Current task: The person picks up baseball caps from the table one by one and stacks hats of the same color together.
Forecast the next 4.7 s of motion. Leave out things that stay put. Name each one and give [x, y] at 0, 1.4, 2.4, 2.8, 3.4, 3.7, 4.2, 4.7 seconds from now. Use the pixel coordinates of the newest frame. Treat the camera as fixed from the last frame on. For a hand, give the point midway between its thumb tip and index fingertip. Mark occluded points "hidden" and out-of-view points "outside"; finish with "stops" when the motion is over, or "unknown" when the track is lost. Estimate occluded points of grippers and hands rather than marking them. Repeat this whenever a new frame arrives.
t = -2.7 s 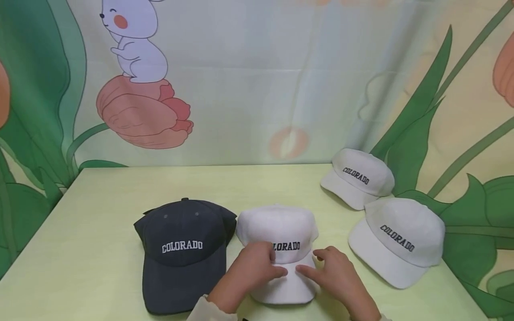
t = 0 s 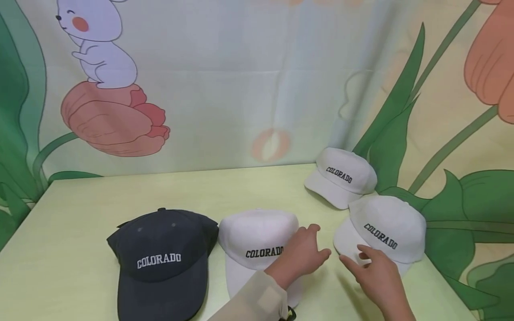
left hand: [310, 230] [320, 226] [324, 229] [326, 229] [328, 226] [330, 225] [336, 227] [332, 232]
right hand: [332, 241] [351, 243] [366, 246] [372, 249] [377, 250] [377, 248] [376, 244] [383, 244]

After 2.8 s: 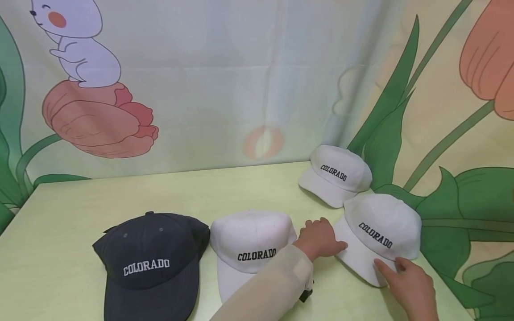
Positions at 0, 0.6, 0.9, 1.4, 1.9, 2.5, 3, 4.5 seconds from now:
white Colorado baseball cap: [376, 237] [376, 238] [375, 237] [374, 236] [371, 238] [371, 238] [372, 235] [357, 228]
left hand: [320, 229] [322, 225] [324, 224] [330, 227] [327, 231] [326, 227] [324, 221] [306, 217]
right hand: [367, 248] [372, 249] [372, 247] [371, 243] [378, 243] [377, 243] [376, 240] [364, 230]

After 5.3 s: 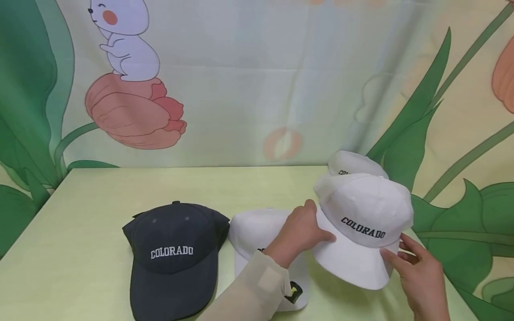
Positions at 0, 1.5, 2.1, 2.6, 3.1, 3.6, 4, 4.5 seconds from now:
white Colorado baseball cap: [364, 229] [319, 225] [301, 227] [289, 232] [278, 237] [277, 244] [275, 249] [275, 255]
left hand: [312, 218] [272, 220] [257, 223] [246, 228] [239, 234] [237, 240] [235, 246] [235, 252]
right hand: [370, 230] [331, 220] [315, 220] [304, 222] [295, 227] [293, 233] [290, 239] [289, 245]

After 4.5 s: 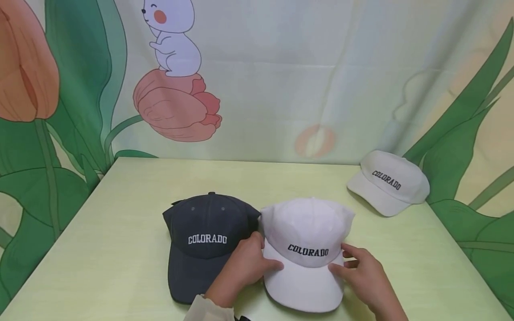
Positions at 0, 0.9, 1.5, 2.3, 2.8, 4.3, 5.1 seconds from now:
white Colorado baseball cap: [307, 252] [304, 255] [304, 255] [317, 256] stops
left hand: [266, 246] [267, 249] [265, 248] [290, 222] [306, 207] [329, 188] [342, 183]
right hand: [319, 243] [316, 247] [318, 246] [337, 232] [344, 222] [357, 208] [362, 206]

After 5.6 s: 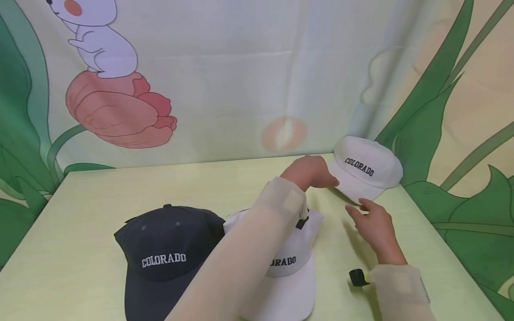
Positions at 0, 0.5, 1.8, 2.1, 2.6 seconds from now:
right hand: [339, 196] [342, 193] [345, 189] [347, 189] [349, 190]

